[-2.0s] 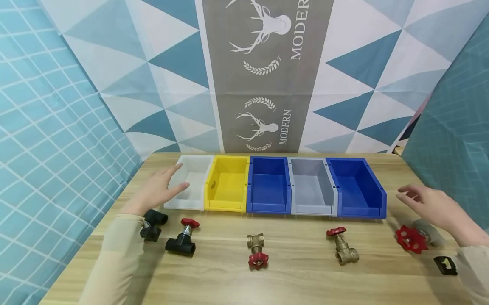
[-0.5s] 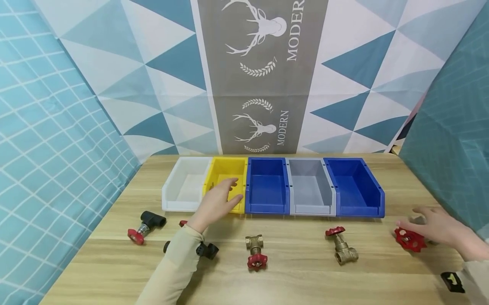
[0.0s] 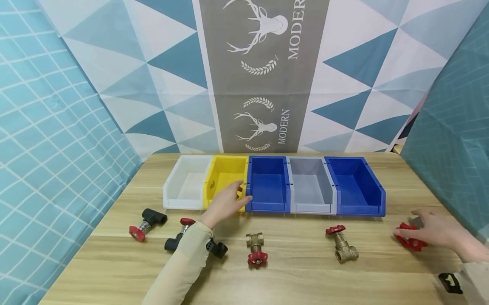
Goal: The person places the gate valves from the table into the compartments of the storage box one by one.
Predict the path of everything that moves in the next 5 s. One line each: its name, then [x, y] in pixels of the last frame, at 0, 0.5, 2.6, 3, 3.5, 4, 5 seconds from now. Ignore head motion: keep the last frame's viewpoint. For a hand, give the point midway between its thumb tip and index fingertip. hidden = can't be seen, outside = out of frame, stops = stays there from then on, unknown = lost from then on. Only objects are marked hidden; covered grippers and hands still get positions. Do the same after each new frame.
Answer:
gray gate valve with large red handwheel: [415, 235] [417, 237] hidden hidden hidden hidden [394, 218]
left hand: [243, 189] [242, 194] [242, 199] stops

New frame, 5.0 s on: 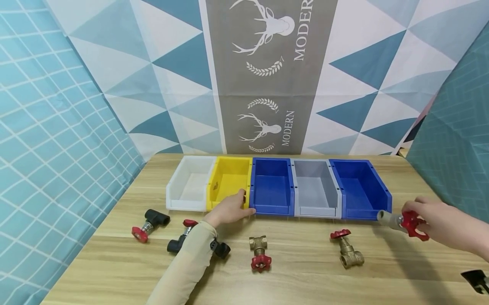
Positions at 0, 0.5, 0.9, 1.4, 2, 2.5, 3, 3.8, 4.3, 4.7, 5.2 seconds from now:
gray gate valve with large red handwheel: [402, 223] [395, 214] [385, 207] [376, 202] [368, 201] [362, 195] [358, 193] stops
right hand: [411, 226] [402, 217] [390, 207] [383, 204] [376, 201] [369, 196] [362, 193] [357, 196] stops

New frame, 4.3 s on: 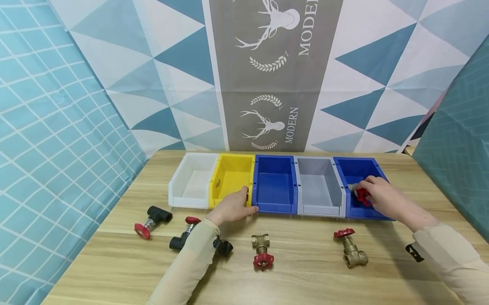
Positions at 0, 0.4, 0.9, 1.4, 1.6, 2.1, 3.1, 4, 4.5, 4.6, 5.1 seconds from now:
right hand: [361, 195] [360, 196] [361, 198] [361, 201] [361, 202] [361, 202] [363, 203] stops

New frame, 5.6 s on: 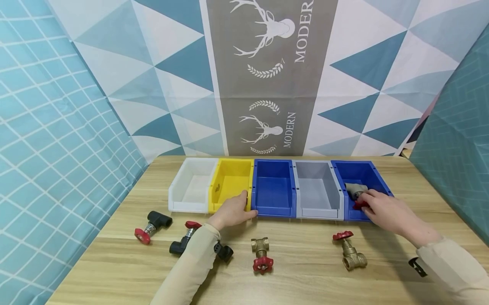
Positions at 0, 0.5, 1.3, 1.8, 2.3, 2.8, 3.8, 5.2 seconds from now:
right hand: [359, 209] [359, 210] [360, 211] [359, 214] [357, 211] [354, 215] [344, 226] [338, 242]

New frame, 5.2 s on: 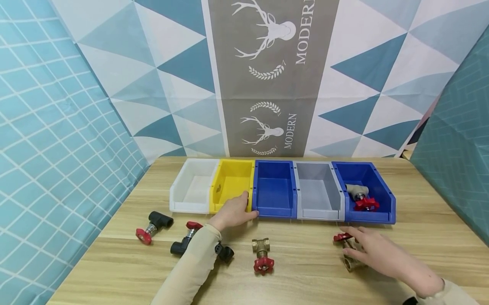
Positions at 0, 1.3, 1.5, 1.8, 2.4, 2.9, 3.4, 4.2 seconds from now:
brass gate valve with red handwheel: [349, 252] [349, 252] [349, 252] [349, 252] [347, 249] [346, 249] [347, 248] [341, 237]

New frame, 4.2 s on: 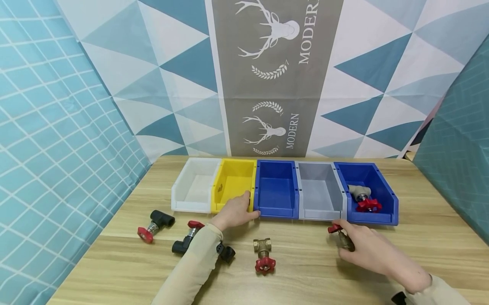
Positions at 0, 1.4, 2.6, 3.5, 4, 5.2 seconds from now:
brass gate valve with red handwheel: [343, 238] [333, 212] [326, 200] [321, 196] [317, 196] [312, 198]
right hand: [334, 239] [326, 209] [323, 199] [318, 194] [314, 194] [310, 200]

